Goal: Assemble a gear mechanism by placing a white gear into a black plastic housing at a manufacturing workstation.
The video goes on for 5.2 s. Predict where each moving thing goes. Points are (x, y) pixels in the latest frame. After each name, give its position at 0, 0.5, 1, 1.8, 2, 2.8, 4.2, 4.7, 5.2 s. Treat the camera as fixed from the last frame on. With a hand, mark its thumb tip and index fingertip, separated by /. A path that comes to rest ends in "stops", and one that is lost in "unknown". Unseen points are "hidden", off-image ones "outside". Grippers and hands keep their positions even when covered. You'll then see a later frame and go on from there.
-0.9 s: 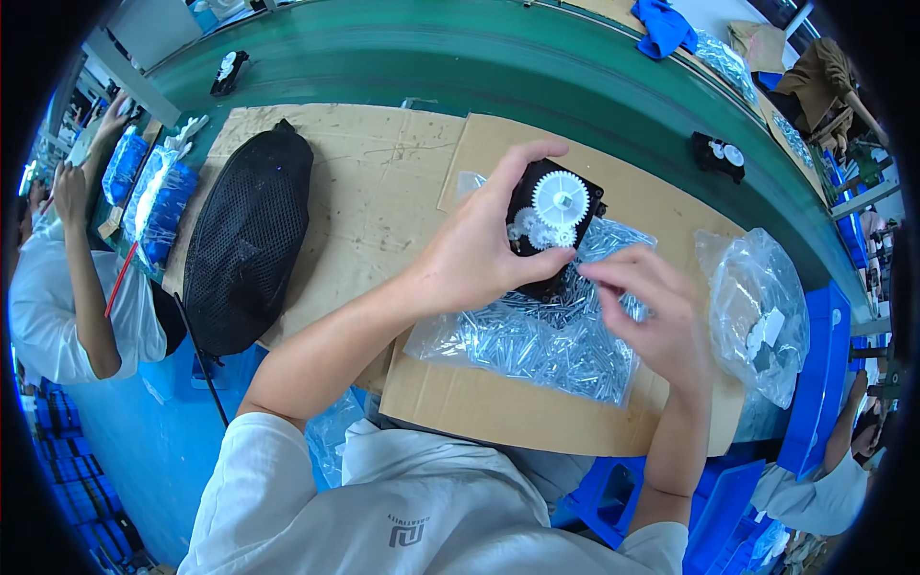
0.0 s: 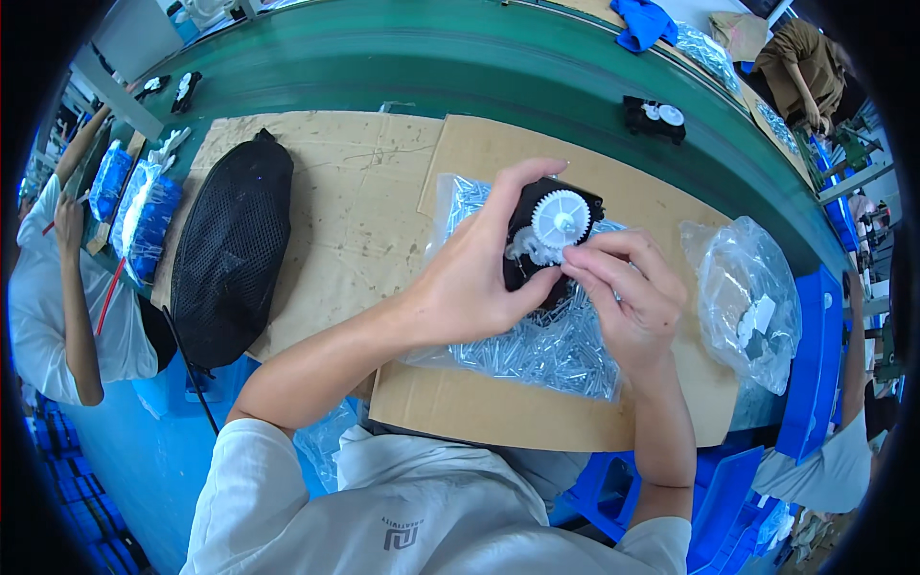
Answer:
black plastic housing with white gears: (552, 240) (544, 237) (516, 61) (251, 54) stops
black plastic housing with white gears: (654, 118) (654, 118) (654, 118) (569, 69) (605, 97) (571, 253) (546, 238) (553, 236) (574, 245)
small white gear: hidden hidden hidden (760, 254) (708, 213) (569, 263) (551, 250) (551, 252) hidden
left hand: (550, 278)/(556, 173) (536, 266)/(542, 178) (496, 62)/(472, 40) (557, 86)/(534, 52) (564, 92)/(521, 83) (562, 290)/(545, 163) (542, 264)/(528, 151) (544, 271)/(532, 163) (528, 271)/(524, 172)
right hand: (572, 270)/(566, 254) (562, 277)/(555, 259) (733, 296)/(738, 290) (754, 260)/(762, 245) (702, 229)/(718, 207) (559, 274)/(577, 262) (576, 272)/(582, 268) (570, 265)/(571, 259) (554, 279)/(553, 263)

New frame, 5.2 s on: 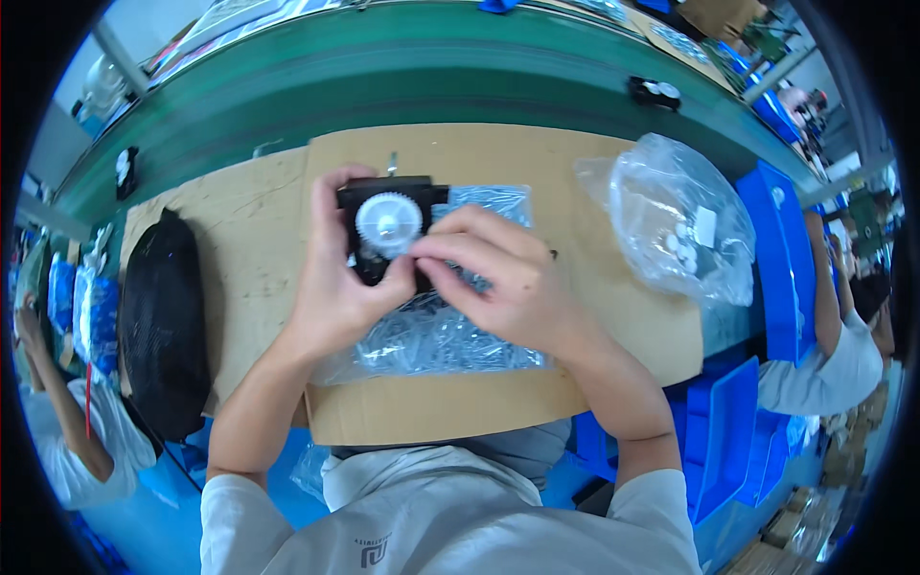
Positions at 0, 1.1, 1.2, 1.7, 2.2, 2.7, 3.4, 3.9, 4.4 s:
black plastic housing with white gears: (391, 230) (451, 56) stops
black plastic housing with white gears: (654, 93) (654, 93) (654, 93) (627, 71) (669, 102) (498, 204) (384, 198) (394, 193) (413, 211)
small white gear: hidden (666, 204) (660, 190) (644, 172) (609, 174) (511, 214) (416, 196) (429, 207) (446, 225)
left hand: (408, 264)/(375, 171) (438, 58)/(423, 33) (496, 64)/(491, 36) (566, 87)/(560, 61) (572, 120)/(543, 69) (495, 249)/(476, 133) (420, 213)/(388, 127) (428, 226)/(402, 136) (446, 248)/(423, 151)
right hand: (435, 264)/(422, 250) (667, 214)/(665, 200) (659, 200)/(659, 185) (639, 187)/(642, 170) (607, 190)/(618, 165) (521, 223)/(523, 210) (461, 286)/(455, 282) (487, 270)/(469, 265) (467, 240)/(457, 230)

